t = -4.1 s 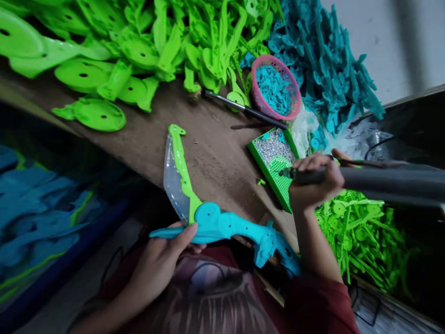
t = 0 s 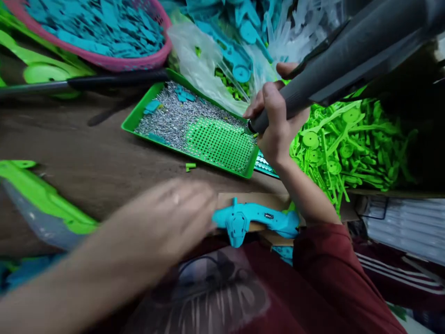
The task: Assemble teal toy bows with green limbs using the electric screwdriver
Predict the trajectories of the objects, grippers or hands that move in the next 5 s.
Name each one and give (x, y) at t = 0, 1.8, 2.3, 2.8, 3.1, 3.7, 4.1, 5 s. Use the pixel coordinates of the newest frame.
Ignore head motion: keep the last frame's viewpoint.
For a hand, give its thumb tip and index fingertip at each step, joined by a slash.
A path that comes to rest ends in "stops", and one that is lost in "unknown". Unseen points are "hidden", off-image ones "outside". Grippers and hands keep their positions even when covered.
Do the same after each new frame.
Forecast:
grey electric screwdriver: (344, 63) hidden hidden (414, 151) (357, 79) (248, 72) (257, 62) hidden
teal toy bow with green limbs: (235, 221) (170, 219) (171, 213) (227, 222) (227, 222) (227, 222) (228, 220) (231, 216)
left hand: (205, 219)/(222, 208) (58, 282)/(98, 274) (50, 281)/(100, 274) (103, 229)/(117, 198) (218, 144)/(217, 149) unknown

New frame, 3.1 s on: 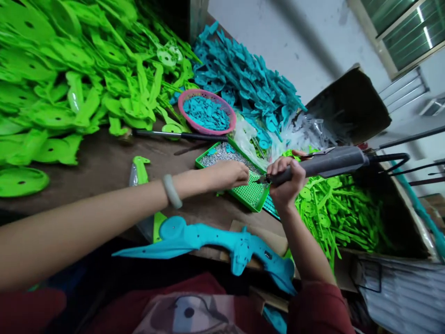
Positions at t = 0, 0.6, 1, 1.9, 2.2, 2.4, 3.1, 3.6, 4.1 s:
grey electric screwdriver: (321, 165) (272, 148) (276, 149) (315, 176) (320, 169) (320, 169) (331, 165) (321, 168) (319, 208)
small metal screwdriver bit: hidden hidden hidden hidden hidden hidden hidden (260, 176) (266, 163)
right hand: (292, 160)/(292, 158) (253, 148)/(258, 144) (260, 148)/(262, 143) (299, 166)/(293, 154) (287, 158)/(295, 148) (287, 157)/(296, 149) (302, 153)/(306, 148) (292, 154)/(294, 147) (293, 183)/(283, 171)

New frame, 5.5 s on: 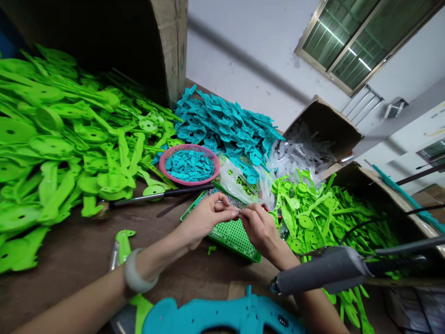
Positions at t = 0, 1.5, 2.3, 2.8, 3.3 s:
grey electric screwdriver: (320, 272) (320, 272) (320, 272) (320, 272) (365, 262)
small metal screwdriver bit: (237, 211) (237, 220) (238, 223) hidden hidden
left hand: (238, 212)/(226, 206) (234, 220)/(235, 222) (231, 226)/(234, 229) unknown
right hand: (243, 217)/(238, 214) (238, 219)/(240, 224) (239, 225)/(238, 225) unknown

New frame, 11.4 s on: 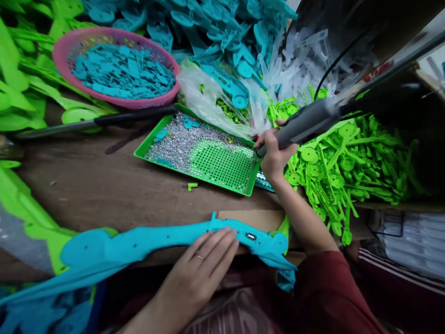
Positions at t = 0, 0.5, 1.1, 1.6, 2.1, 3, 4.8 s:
grey electric screwdriver: (300, 127) (371, 188) (361, 188) (367, 182) (373, 166) (374, 165) (316, 252)
teal toy bow with green limbs: (210, 234) (207, 243) (207, 243) (207, 243) (215, 246) (212, 242) (211, 240)
left hand: (225, 264)/(240, 246) (177, 120)/(185, 128) (188, 116)/(186, 116) (191, 124)/(196, 129) (252, 238)/(251, 242) (249, 244)/(254, 244) (231, 256)/(243, 244)
right hand: (271, 130)/(281, 120) (302, 180)/(318, 164) (314, 178)/(330, 166) (317, 176)/(330, 166) (318, 170)/(317, 174) (315, 171)/(320, 164) (259, 231)/(259, 210)

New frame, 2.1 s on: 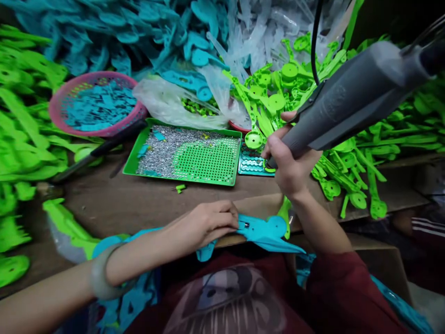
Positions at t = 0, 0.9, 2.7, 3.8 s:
grey electric screwdriver: (341, 104) (338, 100) (217, 238) (238, 89)
left hand: (235, 226)/(238, 230) (235, 232)/(244, 231) (222, 245)/(236, 233) (274, 253)/(278, 240)
right hand: (270, 136)/(276, 141) (264, 137)/(275, 127) (196, 220)/(187, 199) (209, 106)/(220, 93)

